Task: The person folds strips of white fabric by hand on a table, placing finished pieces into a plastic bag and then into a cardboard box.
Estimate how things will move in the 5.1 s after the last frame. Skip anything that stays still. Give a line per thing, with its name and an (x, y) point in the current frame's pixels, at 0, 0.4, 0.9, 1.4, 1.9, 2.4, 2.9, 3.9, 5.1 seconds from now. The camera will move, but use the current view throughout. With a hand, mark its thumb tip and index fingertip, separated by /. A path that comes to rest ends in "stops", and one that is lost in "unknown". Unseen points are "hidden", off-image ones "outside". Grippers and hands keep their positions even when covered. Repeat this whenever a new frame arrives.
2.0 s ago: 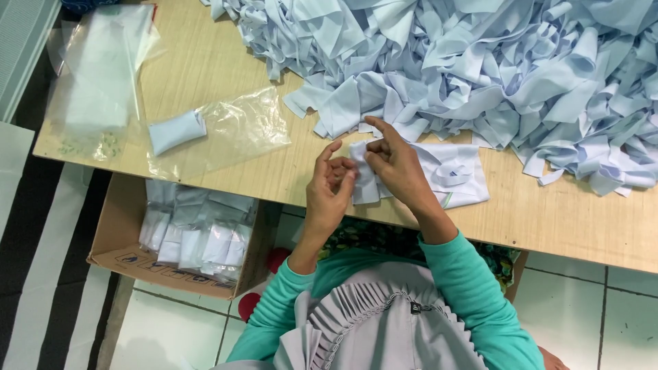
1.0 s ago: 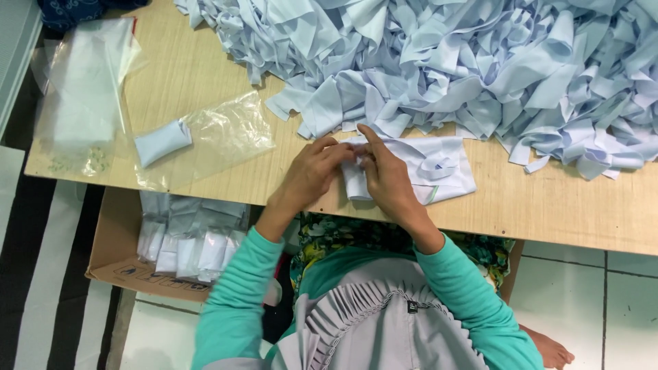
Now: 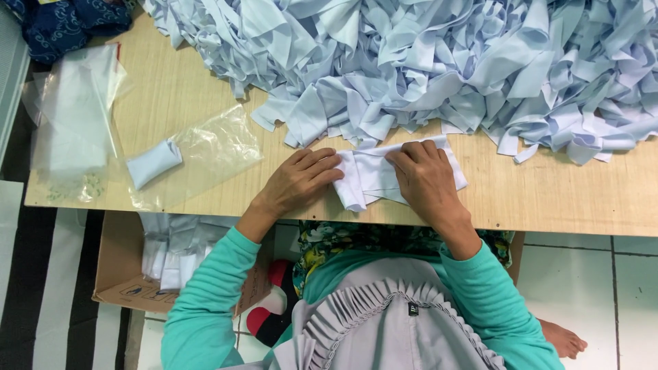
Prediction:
white fabric piece rolled into a bundle: (393, 174) (400, 171) (411, 169) (414, 169) (421, 179) (442, 188) (443, 190) (454, 184) (453, 177)
left hand: (332, 176)/(339, 174) (351, 165)/(357, 164) (381, 161)/(386, 156) (383, 160)/(399, 148) (385, 181)/(402, 173) (415, 201)/(433, 183) (419, 201)/(436, 183) (426, 195)/(434, 181) (432, 174)/(429, 166)
right hand: (397, 162)/(391, 158) (396, 161)/(392, 156) (404, 158)/(398, 156) (388, 173)/(398, 171) (464, 165)/(456, 157) (465, 166)/(484, 167) (462, 169)/(473, 174) (440, 221)/(441, 209) (469, 191)/(471, 188)

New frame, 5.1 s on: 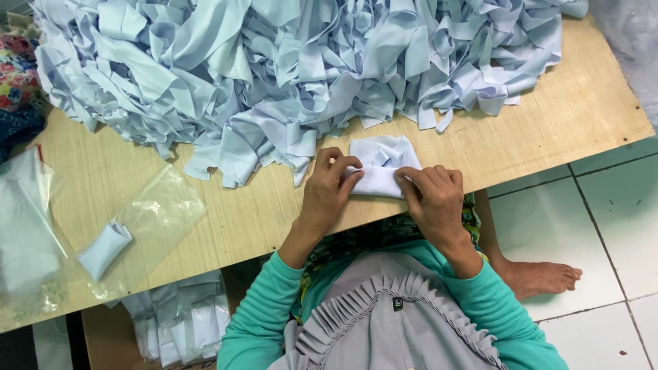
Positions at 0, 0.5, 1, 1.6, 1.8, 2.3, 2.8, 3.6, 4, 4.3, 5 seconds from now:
white fabric piece rolled into a bundle: (381, 168) (380, 164) (378, 153) (381, 149) (366, 150) (255, 177) (184, 226) (197, 191) (186, 209) (161, 231) (169, 253)
clear plastic bag: (143, 230) (143, 230) (143, 230) (143, 230) (143, 230) (143, 230) (143, 230) (141, 243) (125, 253) (123, 257) (165, 252)
left hand: (361, 172)/(356, 165) (373, 195)/(370, 172) (362, 154)/(356, 141) (365, 153)/(355, 143) (363, 154)/(357, 139) (254, 181)/(239, 168) (169, 222)/(167, 216) (162, 217)/(161, 217) (155, 227)/(149, 225) (147, 229)/(143, 224) (135, 275)/(117, 262)
right hand: (401, 175)/(401, 173) (391, 190)/(390, 173) (398, 144)/(400, 137) (395, 129)/(393, 115) (366, 157)/(357, 138) (258, 182)/(246, 164) (170, 221)/(160, 211) (182, 184)/(179, 174) (172, 210)/(161, 210) (153, 226)/(145, 222) (164, 245)/(155, 238)

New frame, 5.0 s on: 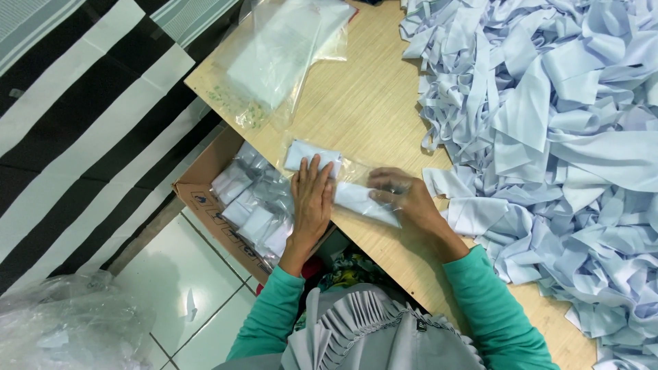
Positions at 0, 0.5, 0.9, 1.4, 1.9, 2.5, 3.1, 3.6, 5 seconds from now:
white fabric piece rolled into a bundle: (365, 203) (364, 205) (351, 199) (328, 181) (308, 161) (319, 170) (377, 177) (394, 165) (263, 189)
clear plastic bag: (347, 184) (353, 180) (354, 182) (351, 179) (345, 170) (353, 166) (394, 128) (400, 124) (276, 176)
small pale fabric roll: (313, 158) (313, 158) (313, 158) (313, 158) (313, 158) (326, 145) (387, 161) (394, 157) (287, 166)
left hand: (329, 185)/(331, 163) (356, 190)/(344, 161) (357, 191)/(347, 162) (356, 193)/(348, 162) (354, 193)/(348, 162) (336, 161)/(344, 131) (384, 160)/(379, 138) (372, 133)/(377, 126) (261, 191)/(240, 167)
right hand: (371, 197)/(368, 182) (366, 202)/(362, 192) (378, 219)/(364, 188) (371, 206)/(356, 189) (358, 196)/(345, 175) (436, 226)/(423, 209) (407, 166)/(455, 124) (432, 150)/(468, 118) (291, 150)/(294, 138)

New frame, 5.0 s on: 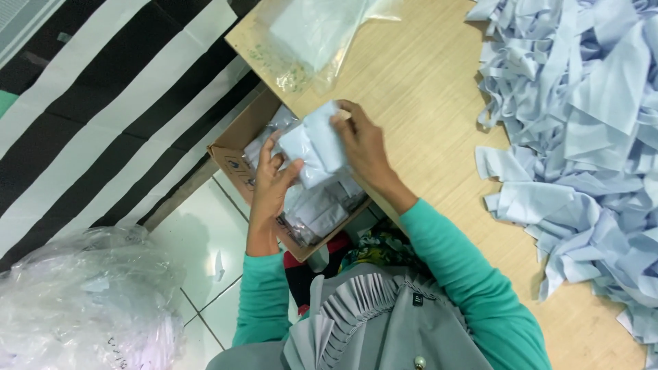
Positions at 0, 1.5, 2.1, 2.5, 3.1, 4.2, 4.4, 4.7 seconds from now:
long white fabric piece with curved edge: hidden hidden hidden hidden hidden outside outside (619, 341)
left hand: (301, 158)/(280, 132) (533, 165)/(563, 157) (650, 227)/outside (643, 214)/outside (641, 210)/outside outside (648, 329)/outside (563, 339)/(598, 351)
right hand: (335, 117)/(339, 104) (611, 152)/outside outside (657, 209)/outside outside outside (635, 337)/(644, 333) outside/(631, 367)

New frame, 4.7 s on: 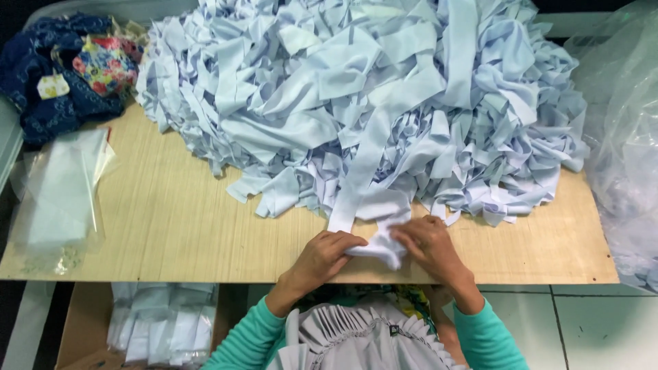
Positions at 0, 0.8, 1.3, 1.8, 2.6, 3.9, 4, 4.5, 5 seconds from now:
long white fabric piece with curved edge: (368, 224) (350, 236) (331, 231) (294, 242) (265, 233) (265, 248) (304, 260) (336, 246) (336, 246)
left hand: (353, 254)/(365, 242) (263, 271)/(263, 245) (236, 249)/(237, 241) (218, 245)/(214, 243) (167, 267)/(162, 270) (144, 244)/(143, 233) (189, 239)/(192, 226) (255, 244)/(252, 226) (249, 243)/(250, 225)
right hand: (392, 235)/(392, 231) (431, 212)/(429, 203) (450, 206)/(457, 194) (378, 233)/(381, 229) (347, 206)/(347, 194) (373, 250)/(360, 237) (393, 254)/(380, 241) (421, 241)/(424, 223) (422, 224)/(420, 223)

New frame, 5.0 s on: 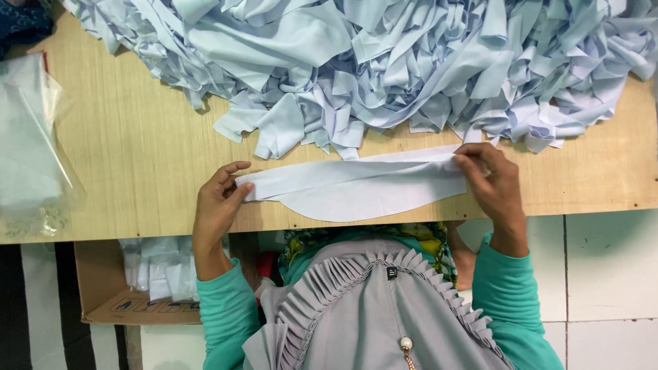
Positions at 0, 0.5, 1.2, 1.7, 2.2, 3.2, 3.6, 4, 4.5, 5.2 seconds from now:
narrow white fabric strip: hidden hidden hidden hidden hidden (436, 80) (454, 3) outside (498, 7) (439, 22)
left hand: (251, 187)/(249, 166) (249, 186)/(237, 161) (244, 188)/(221, 155) (235, 185)/(216, 162) (235, 188)/(214, 162) (344, 126)/(350, 101) (412, 51)/(418, 38) outside (304, 43)/outside (446, 25)/(440, 1)
right hand: (458, 153)/(455, 153) (464, 151)/(465, 126) (452, 158)/(462, 129) (451, 159)/(456, 135) (455, 161)/(461, 134) (435, 75)/(440, 68) outside outside outside (407, 67)/(408, 58)

